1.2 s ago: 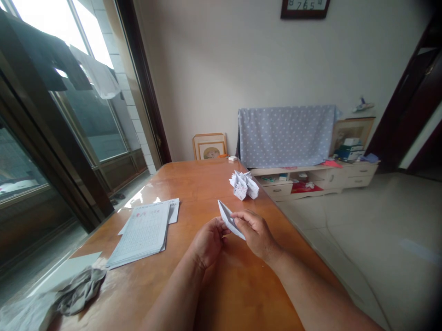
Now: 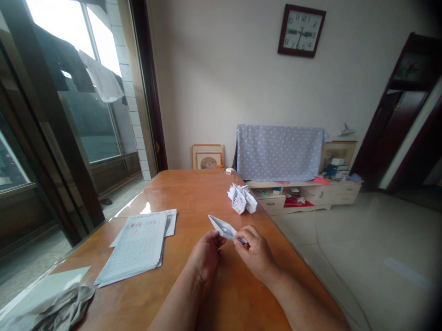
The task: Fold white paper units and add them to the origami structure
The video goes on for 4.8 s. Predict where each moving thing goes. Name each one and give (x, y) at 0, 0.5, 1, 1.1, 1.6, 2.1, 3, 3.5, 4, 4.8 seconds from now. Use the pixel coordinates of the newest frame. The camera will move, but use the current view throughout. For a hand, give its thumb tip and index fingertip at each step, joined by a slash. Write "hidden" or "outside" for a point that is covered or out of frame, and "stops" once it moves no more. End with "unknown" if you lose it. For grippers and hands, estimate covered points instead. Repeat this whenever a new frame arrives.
folded white paper unit: (225, 230) (251, 201) (251, 194) (250, 194) (249, 195) (248, 196) (247, 196) (249, 194) hidden hidden
left hand: (219, 234)/(221, 233) (223, 232)/(224, 234) (227, 234)/(227, 239) (227, 235)/(227, 239) (229, 236)/(228, 239) stops
right hand: (238, 242)/(235, 242) (260, 211)/(259, 213) (259, 194)/(257, 196) (257, 194)/(256, 196) (255, 195)/(254, 197) (255, 195)/(254, 198) (255, 198)/(253, 200) (250, 197)/(252, 191) unknown

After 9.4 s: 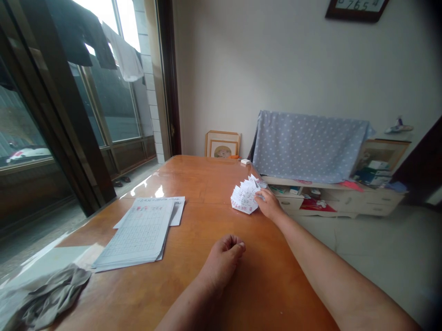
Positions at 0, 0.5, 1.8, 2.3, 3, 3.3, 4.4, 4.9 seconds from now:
white origami structure: (246, 196) (247, 196) (255, 192) stops
left hand: (246, 247)/(242, 249) (245, 246)/(243, 251) (259, 212)/(247, 189) (257, 204)/(247, 191) (249, 214)/(248, 200) (251, 215)/(246, 200) (256, 209)/(245, 190) (260, 209)/(241, 187)
right hand: (257, 198)/(255, 195) (257, 200)/(255, 196) (264, 199)/(265, 198) (262, 197)/(261, 195) (259, 196)/(253, 195) (258, 196)/(254, 196) (263, 195)/(259, 190) (268, 190)/(267, 186)

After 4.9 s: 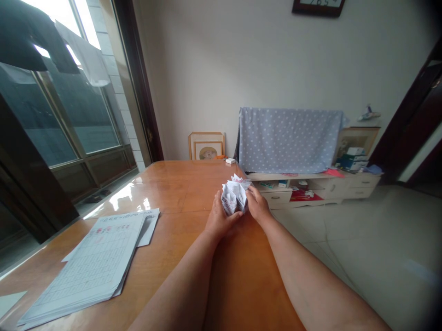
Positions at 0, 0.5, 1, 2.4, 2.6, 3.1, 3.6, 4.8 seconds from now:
white sheet with red writing: (93, 262) (93, 262) (93, 262) (93, 262) (92, 260) (93, 259) (83, 268) (214, 263)
left hand: (241, 214)/(220, 192) (214, 199)/(206, 191) (185, 224)/(181, 215) (126, 264)/(118, 260) (120, 264)/(117, 260) (108, 265)/(112, 265) (112, 255)/(115, 256) (204, 307)/(212, 293)
right hand: (248, 191)/(248, 186) (258, 193)/(258, 195) (266, 201)/(267, 203) (243, 234)/(244, 244) (243, 234)/(244, 244) (243, 235)/(243, 244) (242, 233)/(243, 243) (219, 287)/(212, 287)

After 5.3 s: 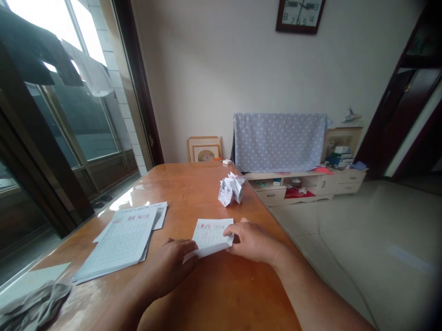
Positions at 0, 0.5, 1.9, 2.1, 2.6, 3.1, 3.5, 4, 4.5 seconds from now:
white sheet with red writing: (212, 238) (218, 254) (221, 245) stops
left hand: (195, 257)/(196, 263) (207, 259)/(206, 261) (222, 271)/(226, 255) (222, 269)/(227, 256) (221, 269)/(227, 257) stops
right hand: (231, 248)/(226, 238) (231, 244)/(229, 244) (238, 238)/(242, 239) (238, 239)/(242, 239) (239, 236)/(243, 238) stops

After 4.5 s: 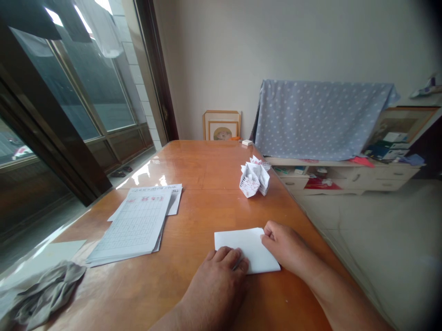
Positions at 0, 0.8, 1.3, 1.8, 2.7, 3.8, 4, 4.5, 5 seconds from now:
white sheet with red writing: (247, 251) (247, 252) (247, 252) (247, 251) (246, 251) (249, 257) (245, 261) (245, 263) (246, 266)
left hand: (247, 285)/(252, 270) (246, 286)/(251, 274) (246, 286)/(249, 277) (246, 286)/(250, 280) (247, 286)/(255, 272) outside/(256, 292) outside/(255, 297) (254, 327)/(253, 298) (251, 326)/(249, 303)
right hand: (266, 236)/(271, 241) (267, 237)/(271, 241) (266, 237)/(270, 241) (266, 235)/(268, 236) (264, 233)/(269, 235) (271, 224)/(266, 214) (266, 249)/(253, 230) (250, 327)/(251, 275) (277, 312)/(284, 269)

